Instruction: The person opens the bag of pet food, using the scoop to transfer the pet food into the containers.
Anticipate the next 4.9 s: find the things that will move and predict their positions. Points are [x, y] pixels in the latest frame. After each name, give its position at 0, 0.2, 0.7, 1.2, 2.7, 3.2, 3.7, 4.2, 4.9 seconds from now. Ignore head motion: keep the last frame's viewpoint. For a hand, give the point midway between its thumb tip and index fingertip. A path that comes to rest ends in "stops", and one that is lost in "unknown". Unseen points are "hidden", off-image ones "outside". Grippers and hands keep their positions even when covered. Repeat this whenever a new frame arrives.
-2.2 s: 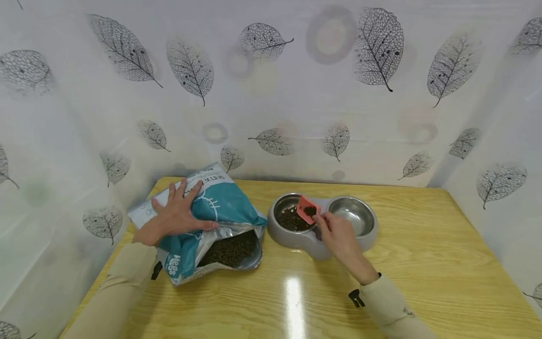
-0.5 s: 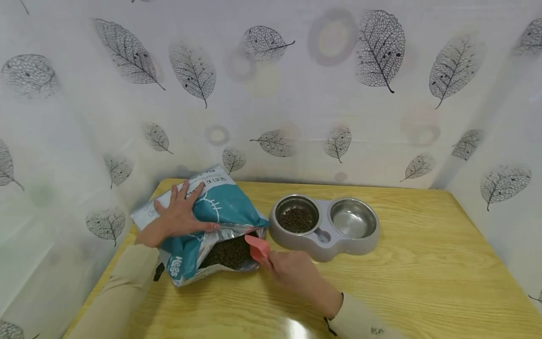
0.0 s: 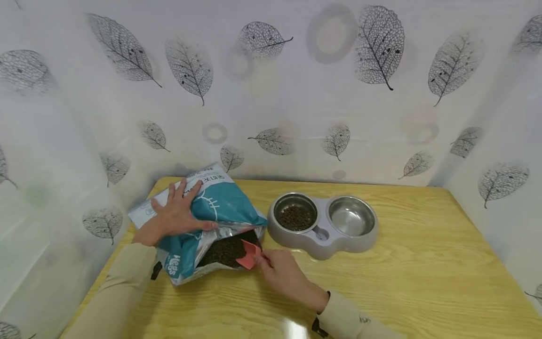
pink plastic scoop: [251, 255] [251, 255] [252, 254] [251, 238] [310, 211] [302, 212] [310, 209] [277, 238] [252, 267]
right hand: [258, 264] [256, 262] [261, 260] [267, 252] [318, 224] [309, 227] [316, 224] [297, 247] [271, 270]

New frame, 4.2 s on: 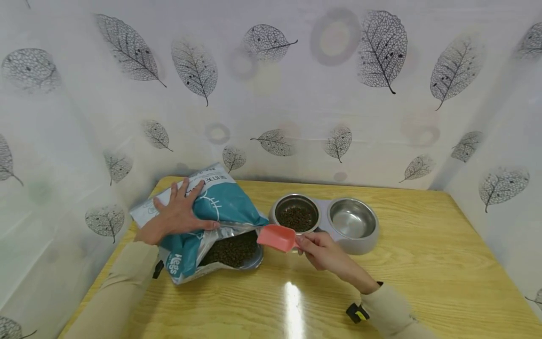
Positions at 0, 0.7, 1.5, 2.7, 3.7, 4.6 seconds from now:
pink plastic scoop: [279, 238] [254, 267] [246, 256] [270, 222] [311, 212] [301, 214]
right hand: [298, 247] [272, 270] [259, 264] [286, 241] [319, 227] [310, 230]

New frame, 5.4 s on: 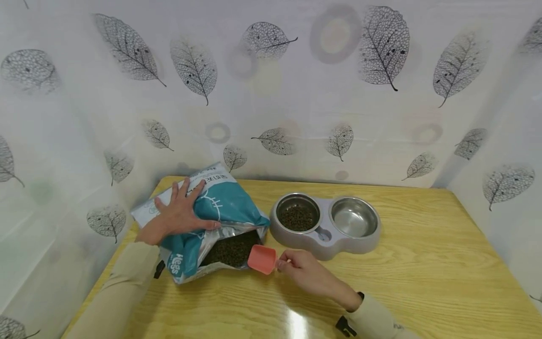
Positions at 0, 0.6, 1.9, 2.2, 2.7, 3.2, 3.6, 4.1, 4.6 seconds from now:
pink plastic scoop: [263, 260] [253, 257] [253, 251] [254, 249] [259, 235] [285, 215] [307, 209] [313, 205] [307, 211]
right hand: [276, 269] [265, 267] [268, 264] [269, 264] [277, 255] [296, 230] [315, 223] [321, 224] [316, 226]

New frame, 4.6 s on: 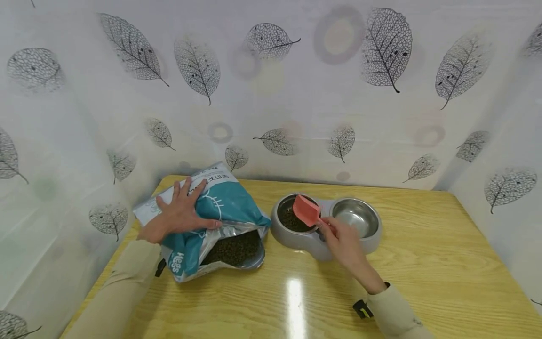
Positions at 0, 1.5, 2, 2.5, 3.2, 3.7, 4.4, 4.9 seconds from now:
pink plastic scoop: [308, 212] [254, 256] [251, 255] [251, 255] [249, 252] [248, 247] [263, 229] [296, 213]
right hand: [317, 226] [265, 262] [260, 263] [263, 265] [263, 263] [267, 260] [280, 244] [307, 226]

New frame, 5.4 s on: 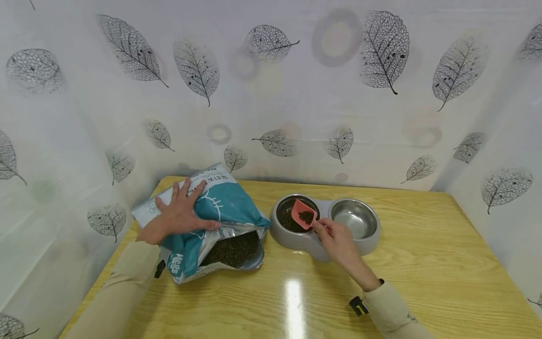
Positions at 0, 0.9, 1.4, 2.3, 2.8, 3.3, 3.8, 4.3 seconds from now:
pink plastic scoop: [305, 216] [305, 213] [311, 212] [262, 258] [254, 260] [250, 257] [249, 256] [247, 254]
right hand: [314, 228] [314, 232] [319, 229] [278, 269] [267, 266] stops

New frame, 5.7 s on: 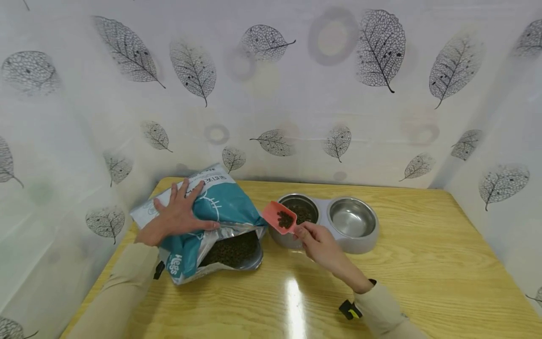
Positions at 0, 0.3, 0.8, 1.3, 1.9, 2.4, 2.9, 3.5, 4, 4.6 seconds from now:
pink plastic scoop: [281, 218] [303, 211] [313, 210] [315, 205] [303, 217] [280, 245] [265, 256] [250, 257] stops
right hand: [294, 234] [314, 225] [322, 224] [325, 220] [313, 230] [299, 254] [280, 266] [262, 265] [260, 263] [268, 264]

